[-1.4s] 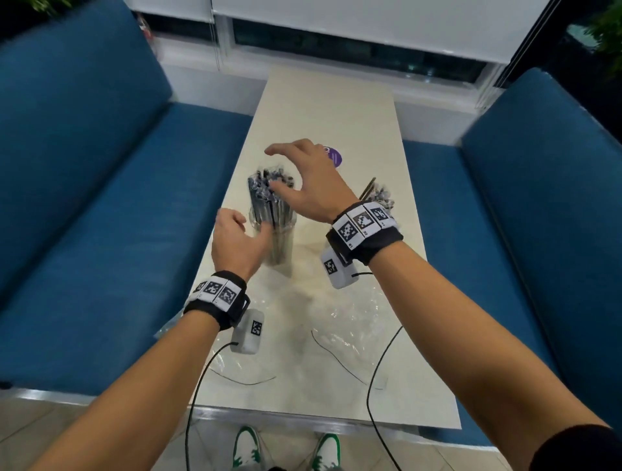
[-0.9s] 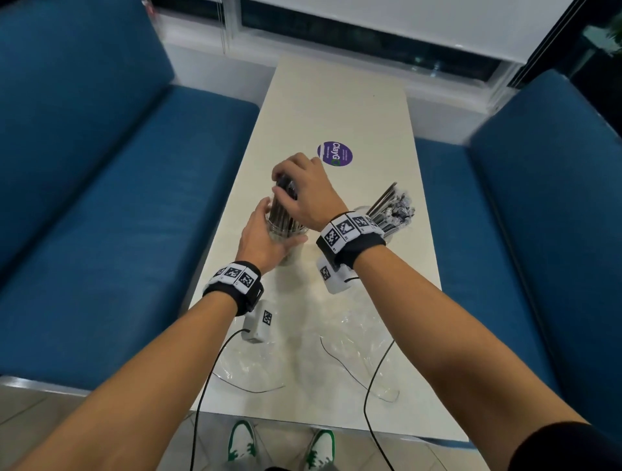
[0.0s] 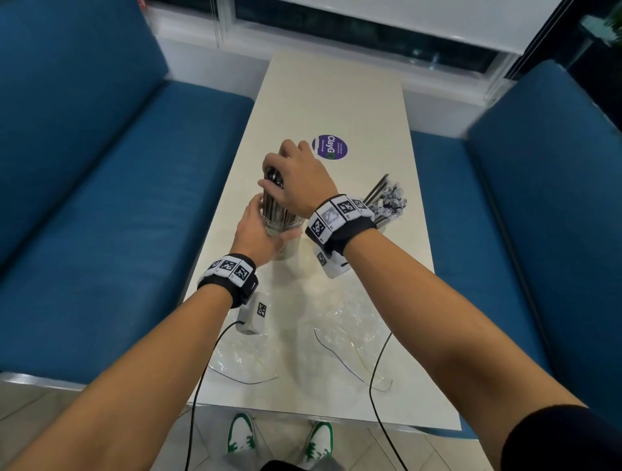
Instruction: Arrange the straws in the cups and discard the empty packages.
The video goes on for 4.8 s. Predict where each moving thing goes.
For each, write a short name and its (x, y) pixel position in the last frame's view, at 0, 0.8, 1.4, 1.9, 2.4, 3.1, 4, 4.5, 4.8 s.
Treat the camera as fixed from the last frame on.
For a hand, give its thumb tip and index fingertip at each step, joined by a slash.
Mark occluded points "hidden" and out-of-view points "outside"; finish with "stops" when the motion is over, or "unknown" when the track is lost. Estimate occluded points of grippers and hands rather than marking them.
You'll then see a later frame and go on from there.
right hand: (261, 181)/(271, 171) (267, 172)/(276, 173) (269, 171)/(260, 171) (280, 170)/(273, 158) (277, 188)/(275, 170) (281, 194)/(282, 160) (270, 199)/(281, 167) (259, 206)/(286, 152) (268, 189)/(263, 178)

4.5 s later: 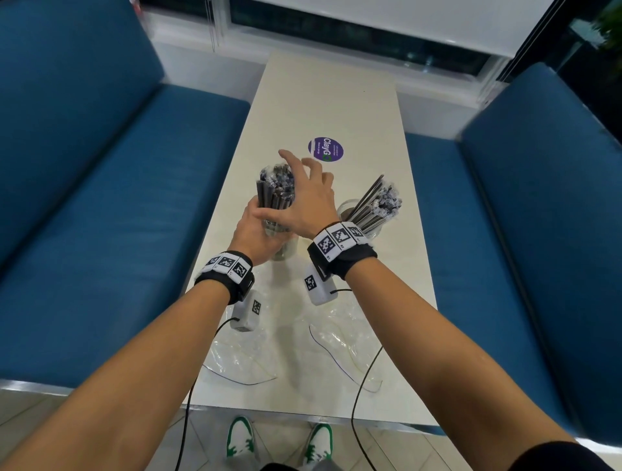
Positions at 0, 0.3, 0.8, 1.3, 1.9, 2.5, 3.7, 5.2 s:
clear empty plastic bag: (346, 340) (346, 340) (346, 340) (346, 340) (346, 340) (348, 338) (251, 332) (77, 372)
clear empty plastic bag: (235, 348) (235, 348) (235, 348) (235, 348) (235, 348) (235, 348) (225, 356) (42, 363)
left hand: (291, 232)/(267, 200) (287, 234)/(264, 200) (293, 233)/(261, 194) (282, 239)/(243, 202) (339, 311)/(322, 289) (335, 314)/(319, 299) (222, 318)/(228, 301) (73, 354)/(66, 345)
right hand: (256, 208)/(282, 154) (265, 191)/(260, 180) (271, 185)/(271, 162) (297, 180)/(293, 162) (355, 318)/(366, 281) (348, 321)/(343, 301) (244, 298)/(259, 273) (74, 376)/(90, 350)

